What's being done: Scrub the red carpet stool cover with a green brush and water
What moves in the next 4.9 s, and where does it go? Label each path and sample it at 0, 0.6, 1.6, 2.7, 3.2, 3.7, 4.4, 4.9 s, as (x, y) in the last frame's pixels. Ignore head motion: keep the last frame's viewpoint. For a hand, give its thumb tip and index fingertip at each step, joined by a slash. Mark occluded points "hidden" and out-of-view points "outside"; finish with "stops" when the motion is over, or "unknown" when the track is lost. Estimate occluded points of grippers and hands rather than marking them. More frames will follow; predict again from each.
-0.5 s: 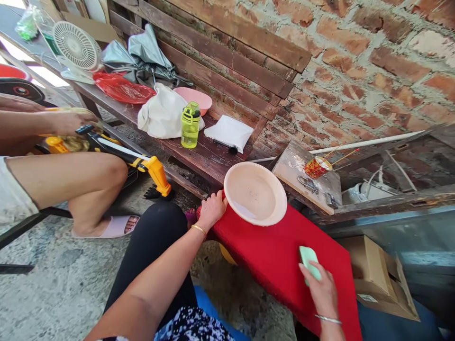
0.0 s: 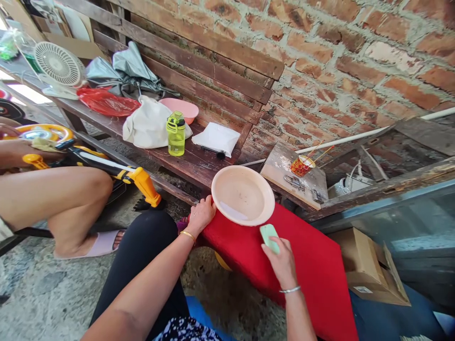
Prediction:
light green scrub brush: (269, 238) (304, 254) (275, 224) (313, 241) (289, 225) (341, 260) (288, 219) (285, 215)
right hand: (267, 244)/(270, 239) (297, 257)/(301, 256) (272, 229)/(275, 226) (306, 243)/(310, 243) (284, 228)/(289, 227) (332, 255)/(338, 261) (285, 224)/(289, 221) unknown

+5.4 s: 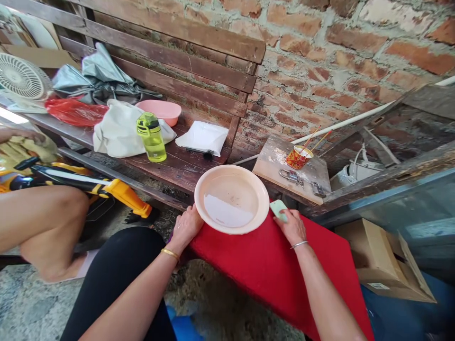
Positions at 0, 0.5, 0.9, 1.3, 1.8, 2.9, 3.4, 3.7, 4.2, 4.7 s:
light green scrub brush: (279, 210) (360, 259) (273, 209) (306, 226) (275, 202) (271, 225) (270, 232) (280, 240) (277, 244) (223, 260)
right hand: (277, 217)/(280, 213) (349, 254)/(357, 259) (267, 214)/(271, 211) (298, 227)/(304, 225) (271, 208)/(274, 206) (264, 226)/(273, 225) (261, 235)/(271, 232) (269, 242)/(279, 238) (266, 248)/(276, 243) (220, 276)/(224, 262)

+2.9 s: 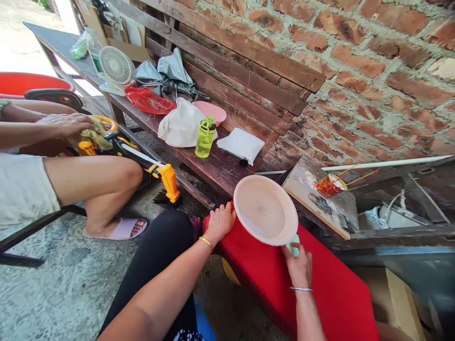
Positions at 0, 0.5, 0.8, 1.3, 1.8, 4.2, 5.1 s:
light green scrub brush: (293, 244) (292, 252) (301, 262) (298, 265) (248, 264) (338, 334) (328, 310)
right hand: (287, 244)/(294, 245) (284, 251)/(291, 252) (291, 261)/(299, 260) (288, 266)/(296, 264) (245, 278)/(248, 266) (318, 324)/(326, 323) (320, 313)/(326, 311)

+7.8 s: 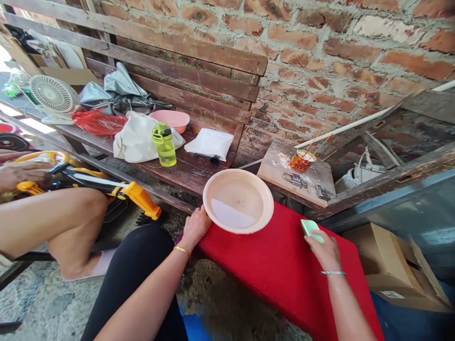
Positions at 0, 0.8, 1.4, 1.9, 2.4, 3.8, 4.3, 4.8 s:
light green scrub brush: (311, 230) (291, 221) (278, 215) (284, 232) (293, 255) (391, 319) (401, 328) (262, 242)
left hand: (208, 213)/(207, 212) (207, 216)/(207, 215) (208, 215)/(207, 213) (209, 214)/(208, 212) (209, 211)/(207, 210) (202, 207)/(198, 194) (203, 211)/(203, 205) (209, 212)/(208, 209)

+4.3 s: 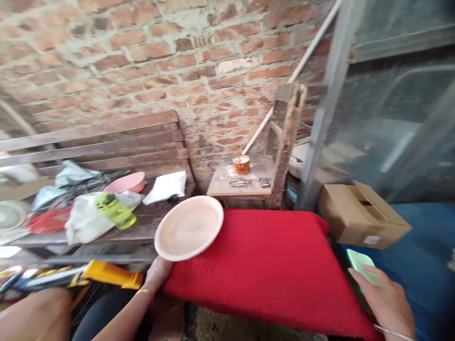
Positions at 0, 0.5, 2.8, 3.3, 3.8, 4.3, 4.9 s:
light green scrub brush: (363, 266) (222, 253) (250, 294) (307, 308) (246, 313) (240, 338) (218, 306)
right hand: (352, 265)/(358, 267) (225, 263)/(224, 255) (243, 312)/(257, 296) (298, 320)/(315, 307) (238, 337)/(250, 315) outside unknown

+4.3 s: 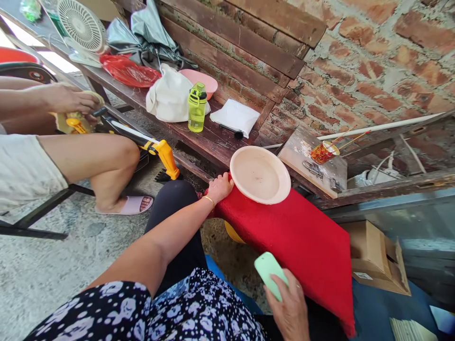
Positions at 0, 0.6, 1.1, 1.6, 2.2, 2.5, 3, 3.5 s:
light green scrub brush: (271, 275) (263, 248) (257, 228) (333, 291) (329, 279) (342, 295) (340, 307) (321, 285)

